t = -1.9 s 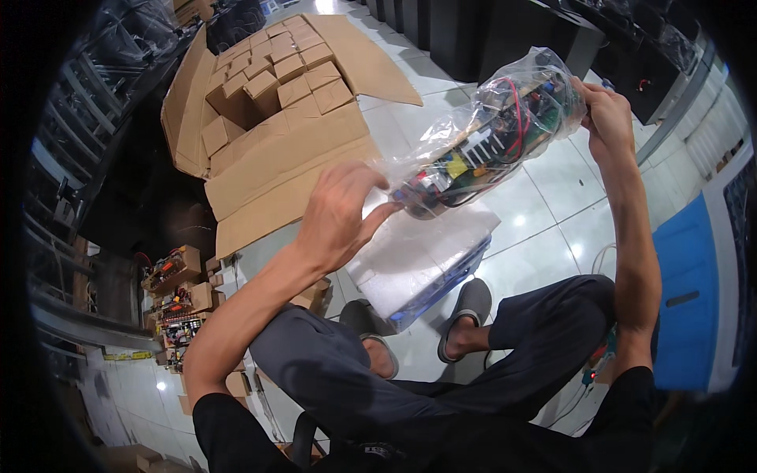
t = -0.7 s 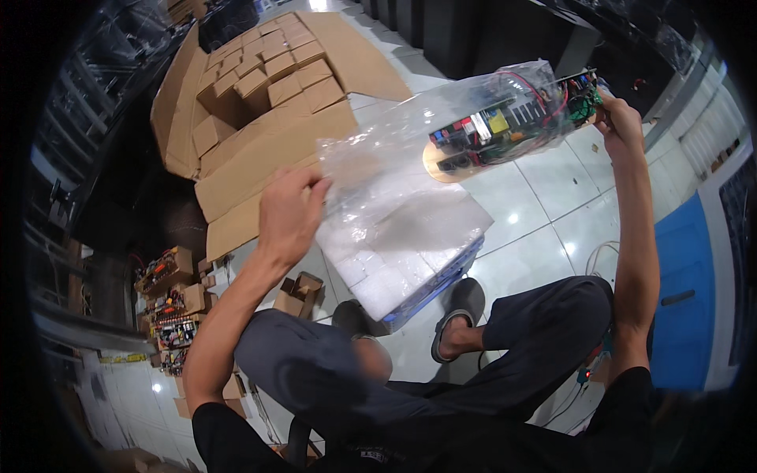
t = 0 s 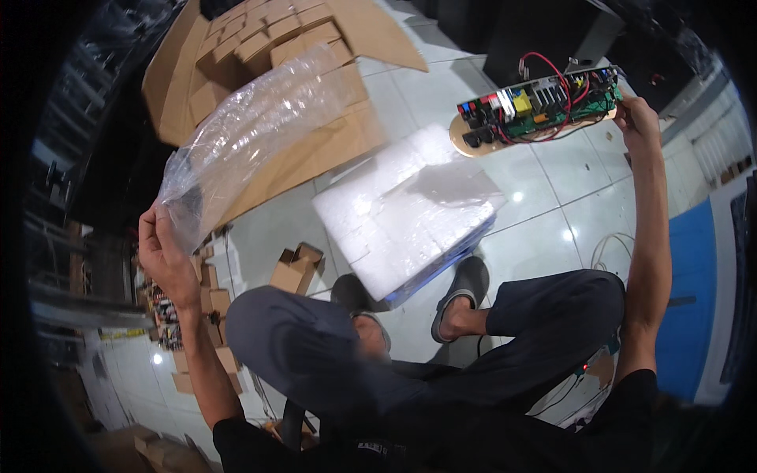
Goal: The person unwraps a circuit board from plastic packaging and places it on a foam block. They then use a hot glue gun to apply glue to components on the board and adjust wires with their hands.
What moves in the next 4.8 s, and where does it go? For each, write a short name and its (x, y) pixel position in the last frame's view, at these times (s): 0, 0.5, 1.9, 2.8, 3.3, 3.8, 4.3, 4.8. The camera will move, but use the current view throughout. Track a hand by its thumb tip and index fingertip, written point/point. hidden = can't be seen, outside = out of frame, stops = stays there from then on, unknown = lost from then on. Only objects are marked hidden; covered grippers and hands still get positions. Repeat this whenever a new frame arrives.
circuit board with red and black wires: (539, 109) (450, 171) (441, 187) (438, 199) (421, 196) stops
clear plastic bag: (248, 136) (180, 228) (262, 281) (253, 282) (172, 331) (405, 198) (391, 188) (337, 167)
left hand: (159, 214)/(171, 207) (154, 302)/(160, 295) (226, 320)/(235, 324) (206, 327)/(215, 328) (148, 388)/(149, 345) (261, 240)/(239, 183) (387, 215)/(387, 163) (312, 175)/(334, 141)
right hand: (616, 92)/(612, 90) (514, 116)/(503, 116) (514, 156)/(504, 161) (496, 144)/(493, 150) (388, 285)/(349, 170) (452, 207)/(432, 162) (461, 183)/(434, 157) (376, 284)/(347, 209)

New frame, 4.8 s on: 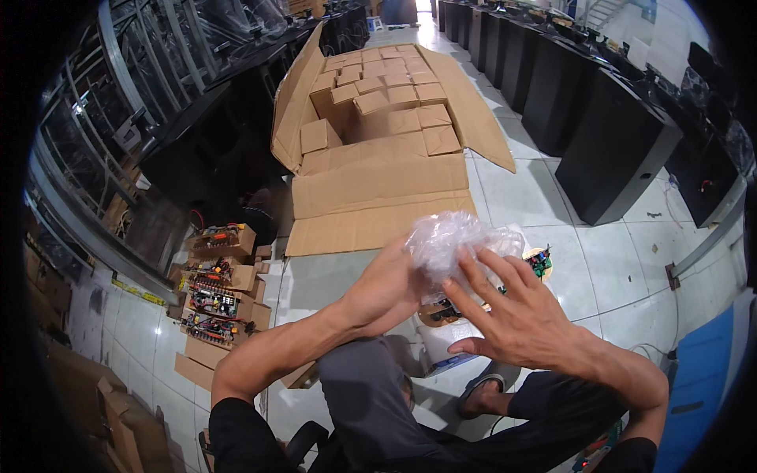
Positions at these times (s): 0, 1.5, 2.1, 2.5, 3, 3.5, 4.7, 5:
clear plastic bag: (455, 246) (456, 291) (454, 305) (448, 306) (443, 309) (441, 303) (425, 317) (419, 314)
left hand: (439, 247)/(455, 224) (444, 296)/(461, 259) (432, 311)/(459, 280) (429, 313)/(454, 285) (433, 326)/(449, 289) (430, 318)/(451, 281) (425, 329)/(407, 289) (416, 329)/(412, 287)
right hand: (454, 344)/(453, 280) (627, 379)/(639, 367) (600, 373)/(604, 373) (592, 400)/(592, 406) (567, 434)/(571, 433) (618, 321)/(623, 324) (596, 360)/(622, 369) (595, 332)/(615, 334)

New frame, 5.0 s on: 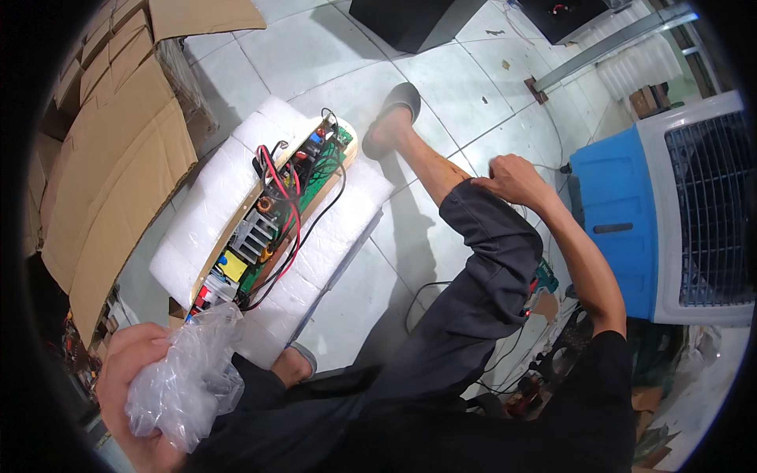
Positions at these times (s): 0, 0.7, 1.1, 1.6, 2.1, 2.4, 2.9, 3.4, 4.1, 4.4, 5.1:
clear plastic bag: (187, 378) (183, 365) (180, 365) (180, 364) (181, 363) (181, 361) (175, 352) (177, 351) (175, 353) (177, 359) (180, 368)
left hand: (197, 408)/(154, 342) (185, 385)/(147, 330) (184, 389)/(150, 332) (185, 386)/(151, 332) (183, 380)/(148, 327) (181, 378)/(147, 323) (168, 364)/(136, 316) (174, 374)/(143, 316) (173, 378)/(142, 327) (176, 374)/(140, 327) (175, 382)/(138, 338)
right hand: (470, 185)/(499, 177) (468, 191)/(463, 179) (477, 193)/(473, 181) (466, 197)/(463, 181) (450, 198)/(447, 178) (453, 202)/(451, 185) (429, 172)/(428, 160) (457, 165)/(437, 159) (468, 170)/(440, 165) (446, 173)/(420, 162) (441, 182)/(417, 177)

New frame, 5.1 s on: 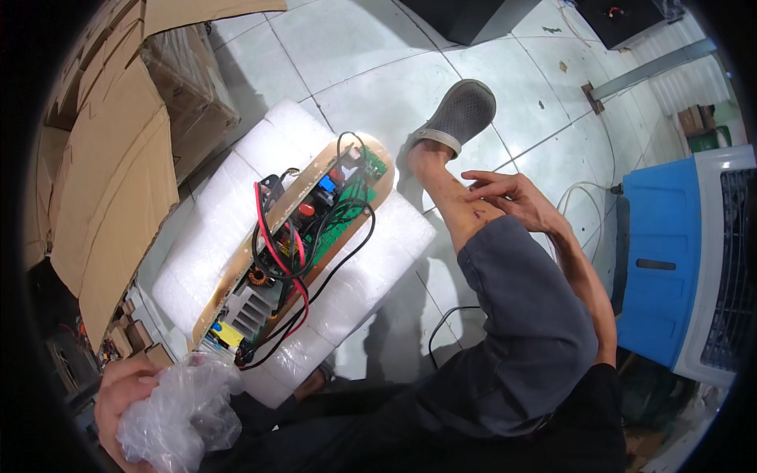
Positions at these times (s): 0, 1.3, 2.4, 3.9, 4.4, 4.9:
clear plastic bag: (181, 414) outside (492, 370) (447, 433) (418, 418) (400, 435)
left hand: (177, 429)/(139, 380) outside/(209, 430) (475, 337)/(487, 327) (442, 454)/(453, 392) (407, 442)/(400, 401) (386, 448)/(382, 418)
right hand: (490, 205)/(464, 197) (521, 225)/(510, 227) (535, 253)/(517, 238) (532, 225)/(523, 220) (527, 219)/(520, 207) (498, 210)/(501, 184)

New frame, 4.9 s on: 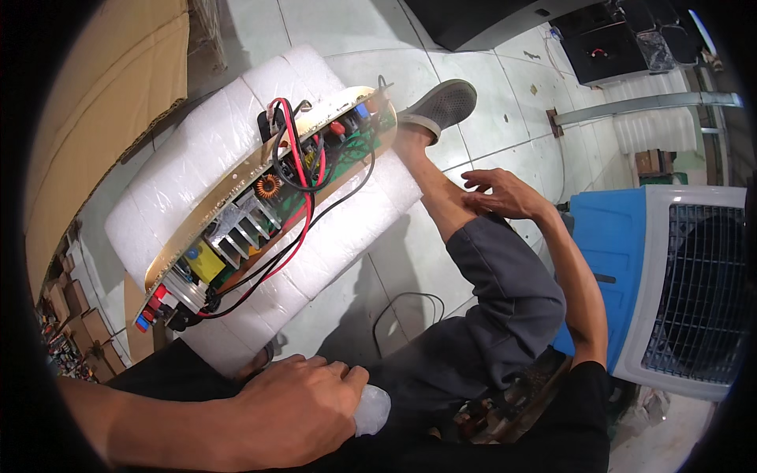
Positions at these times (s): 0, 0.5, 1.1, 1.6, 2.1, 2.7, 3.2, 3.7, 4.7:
clear plastic bag: (369, 409) (360, 409) (325, 396) (321, 385) (334, 392) (341, 394) (111, 276) hidden (56, 130)
left hand: (356, 424)/(349, 390) (339, 413)/(333, 393) (314, 409)/(314, 372) (316, 398)/(315, 359) (323, 405)/(319, 374) (331, 407)/(331, 376) (50, 312)/(51, 171) unknown
right hand: (462, 199)/(464, 177) (444, 177)/(463, 148) (462, 216)/(443, 212) (473, 258)/(453, 234) (487, 249)/(468, 236) (501, 232)/(481, 217) (585, 237)/(569, 215) unknown

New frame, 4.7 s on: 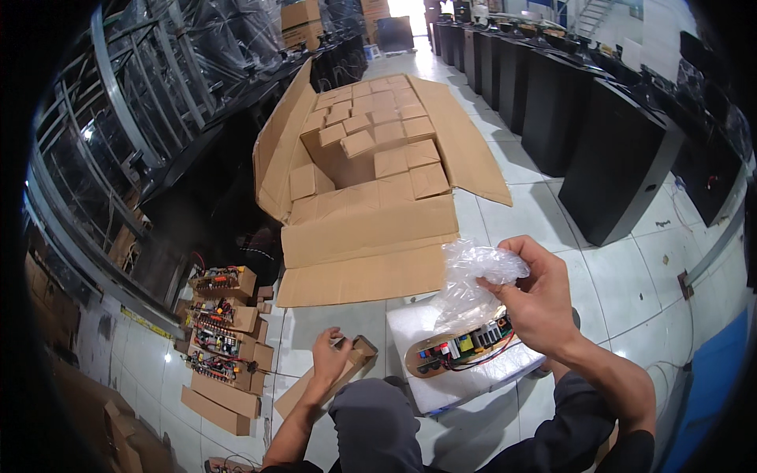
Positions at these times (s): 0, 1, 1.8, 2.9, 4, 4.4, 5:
clear plastic bag: (475, 281) (497, 296) (354, 381) hidden hidden hidden hidden
small narrow cardboard box: (324, 378) (289, 344) (331, 353) (324, 377) (310, 362) (256, 400) (220, 404)
left hand: (351, 344)/(333, 326) (315, 379)/(252, 343) (381, 408)/(323, 371) (393, 405)/(325, 377) (396, 404)/(369, 376) (320, 414)/(307, 376) (252, 428)/(247, 400)
right hand: (482, 280)/(488, 263) (505, 299)/(505, 269) (401, 388)/(374, 371) (402, 399)/(360, 333) (376, 442)/(354, 340) (421, 396)/(433, 277) (436, 377)/(443, 283)

